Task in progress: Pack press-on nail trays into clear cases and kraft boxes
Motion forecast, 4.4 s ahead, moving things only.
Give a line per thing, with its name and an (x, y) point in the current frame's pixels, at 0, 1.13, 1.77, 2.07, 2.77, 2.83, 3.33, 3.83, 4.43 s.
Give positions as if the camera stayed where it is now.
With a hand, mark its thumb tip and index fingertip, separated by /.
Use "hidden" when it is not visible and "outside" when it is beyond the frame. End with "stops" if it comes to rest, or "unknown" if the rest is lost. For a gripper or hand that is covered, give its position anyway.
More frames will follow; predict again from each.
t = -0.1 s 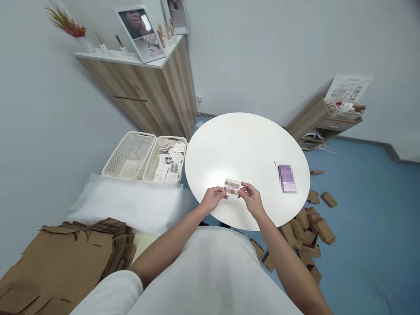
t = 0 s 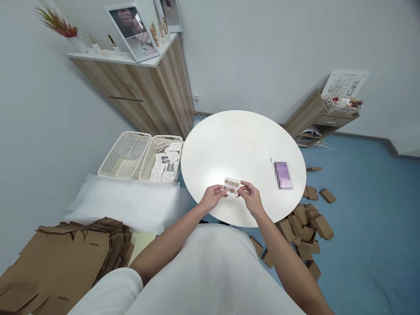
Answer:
white press-on nail tray with pink-brown nails: (232, 186) (240, 188) (238, 193) (240, 194) (230, 190) (227, 189) (203, 175) (195, 172) (194, 167)
left hand: (227, 191)/(227, 189) (232, 185)/(232, 182) (232, 190)/(233, 192) (234, 191)/(236, 188) (226, 199)/(227, 182) (223, 197)/(225, 180) (200, 182)/(200, 169) (193, 180)/(192, 169) (193, 179)/(191, 168)
right hand: (239, 190)/(239, 183) (248, 188)/(247, 188) (245, 203)/(247, 185) (246, 204)/(246, 186) (236, 200)/(237, 185) (233, 197)/(235, 184) (207, 181)/(211, 170) (198, 176)/(204, 167) (197, 173)/(203, 168)

